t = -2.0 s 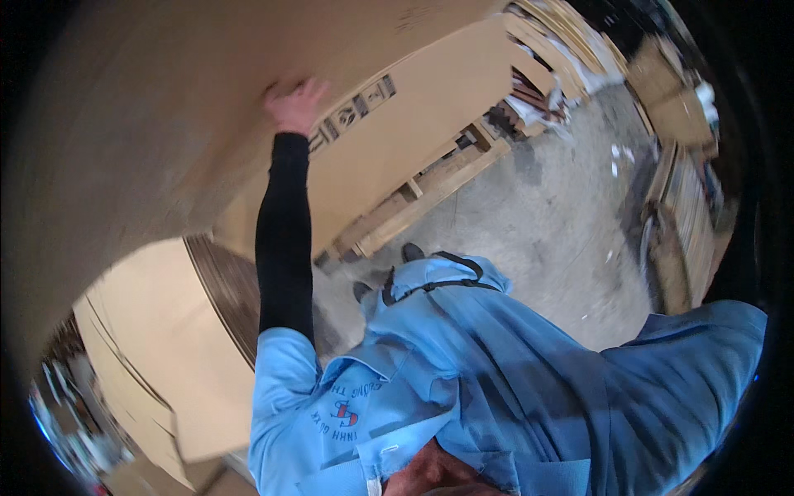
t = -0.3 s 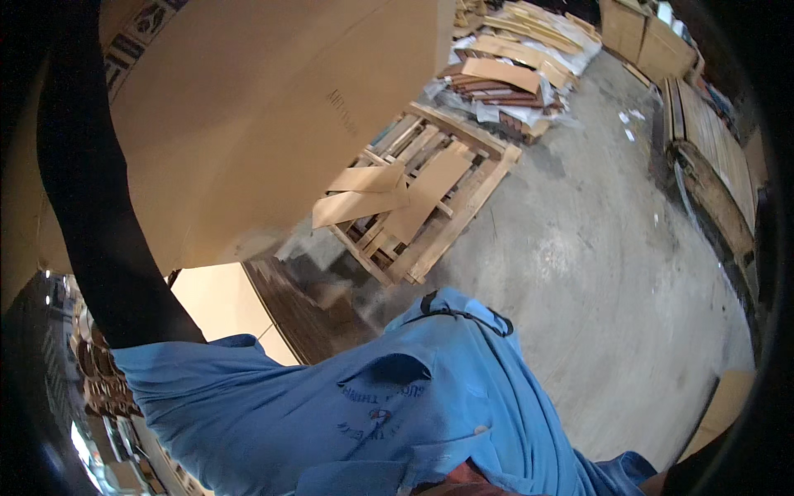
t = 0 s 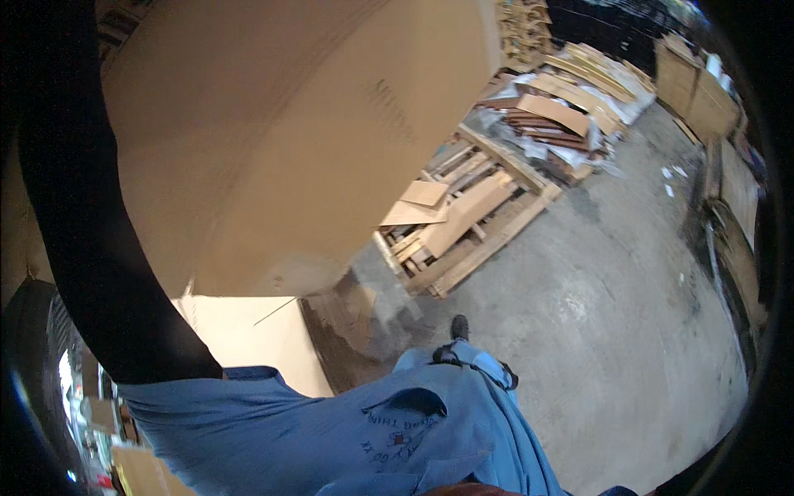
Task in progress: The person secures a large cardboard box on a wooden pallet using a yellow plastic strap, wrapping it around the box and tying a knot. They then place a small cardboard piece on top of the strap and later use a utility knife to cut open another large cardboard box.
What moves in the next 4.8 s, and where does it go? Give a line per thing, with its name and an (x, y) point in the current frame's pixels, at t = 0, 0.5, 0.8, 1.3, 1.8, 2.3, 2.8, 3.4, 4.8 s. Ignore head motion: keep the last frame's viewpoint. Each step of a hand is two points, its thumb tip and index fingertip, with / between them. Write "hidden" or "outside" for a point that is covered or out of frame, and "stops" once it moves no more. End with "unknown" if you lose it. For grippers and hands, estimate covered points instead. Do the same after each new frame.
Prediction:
large flattened cardboard box: hidden hidden hidden (215, 395) (259, 405) (250, 422) (260, 443) (278, 471) hidden
right hand: (323, 127)/(336, 112) (113, 216)/(134, 190) (38, 307)/(51, 275) (74, 404)/(78, 386) (343, 402)/(327, 379) (358, 400)/(368, 389) (368, 426)/(369, 407) (385, 462)/(384, 453) unknown

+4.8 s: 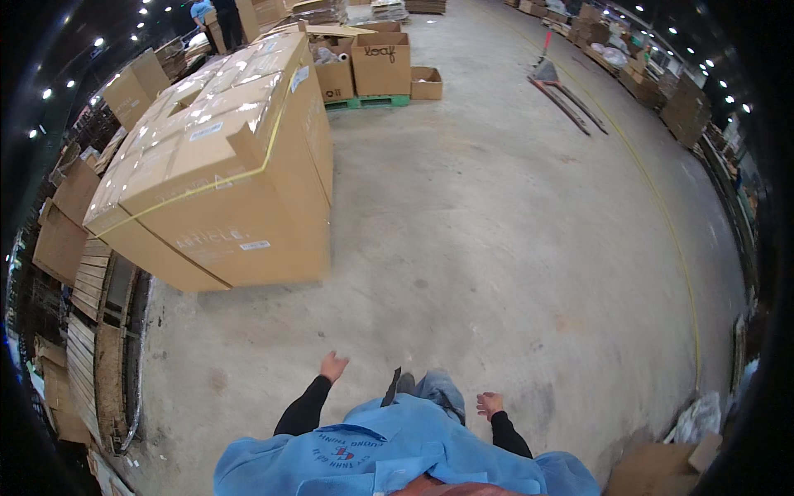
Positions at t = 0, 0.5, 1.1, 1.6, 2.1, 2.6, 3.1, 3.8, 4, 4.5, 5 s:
yellow utility knife: hidden hidden hidden hidden hidden hidden (264, 79) (265, 88) (258, 91) (281, 85) (341, 64)
left hand: (348, 359)/(333, 352) (342, 286)/(325, 287) (337, 82)/(332, 78) (279, 58)/(267, 57) (258, 57)/(247, 60) (211, 84)/(203, 90) (218, 80)/(212, 83) (217, 82)/(210, 84) (218, 79)/(211, 80) (252, 59)/(242, 62) (347, 65)/(353, 70)
right hand: (477, 396)/(480, 394) (476, 244)/(480, 246) (442, 146)/(443, 149) (393, 88)/(396, 90) (332, 85)/(333, 88) (290, 84)/(291, 87) (263, 85)/(260, 83) (261, 87)/(264, 85) (258, 89)/(259, 90) (279, 88)/(281, 89) (341, 63)/(345, 70)

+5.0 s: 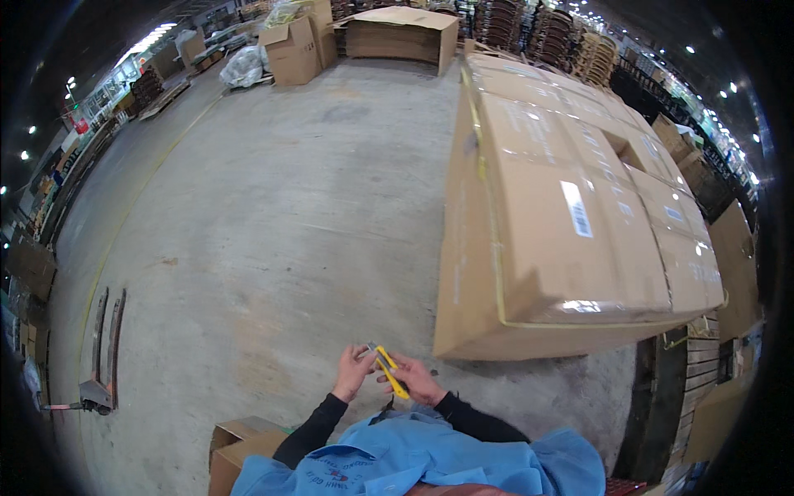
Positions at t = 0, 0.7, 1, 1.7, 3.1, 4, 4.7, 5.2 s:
large flattened cardboard box: (399, 17) (399, 17) (399, 17) (399, 17) (399, 17) (411, 24) (403, 38) (403, 38)
yellow utility knife: (390, 371) (312, 125) (325, 87) (371, 55) (465, 38) (455, 22) (418, 16) (401, 27)
left hand: (373, 353)/(364, 347) (308, 118)/(292, 95) (315, 79)/(304, 71) (359, 49)/(356, 43) (430, 44)/(421, 51) (426, 41)/(423, 44) (401, 36)/(397, 36) (395, 34)/(393, 35)
right hand: (389, 375)/(382, 356) (320, 135)/(317, 131) (328, 95)/(327, 93) (373, 59)/(373, 59) (462, 39)/(464, 40) (456, 24)/(455, 26) (420, 19)/(415, 19) (401, 27)/(398, 29)

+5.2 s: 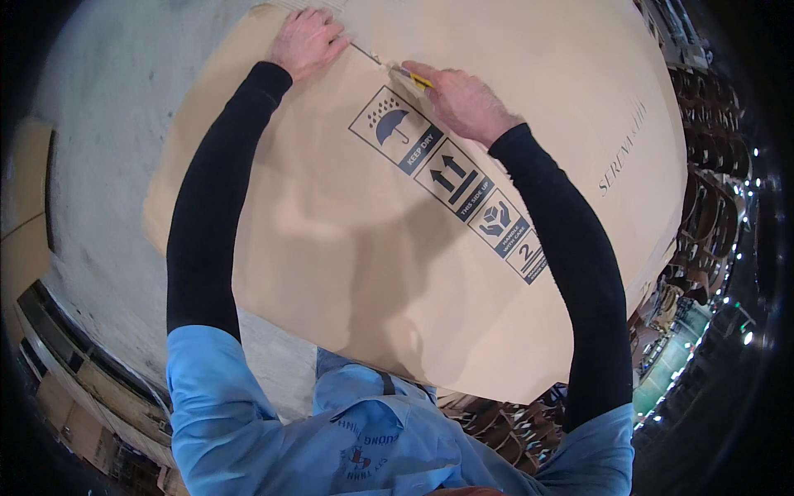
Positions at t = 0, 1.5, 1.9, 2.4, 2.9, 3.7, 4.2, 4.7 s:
large flattened cardboard box: (471, 149) (485, 190) (475, 183) (470, 178) (479, 185) (500, 221) (529, 241) (560, 255)
yellow utility knife: (418, 79) (571, 266) (573, 225) (533, 183) (530, 189) (581, 264) (595, 289) (616, 310)
left hand: (343, 39)/(333, 27) (386, 72)/(358, 60) (456, 112)/(419, 95) (450, 105)/(424, 95) (441, 96)/(416, 89) (504, 189)/(489, 174) (551, 231)/(547, 231) (572, 233)/(564, 237)
right hand: (434, 91)/(411, 64) (576, 282)/(572, 258) (574, 234)/(576, 210) (541, 192)/(528, 171) (537, 199)/(525, 177) (588, 275)/(580, 260) (598, 299)/(593, 285) (621, 320)/(617, 309)

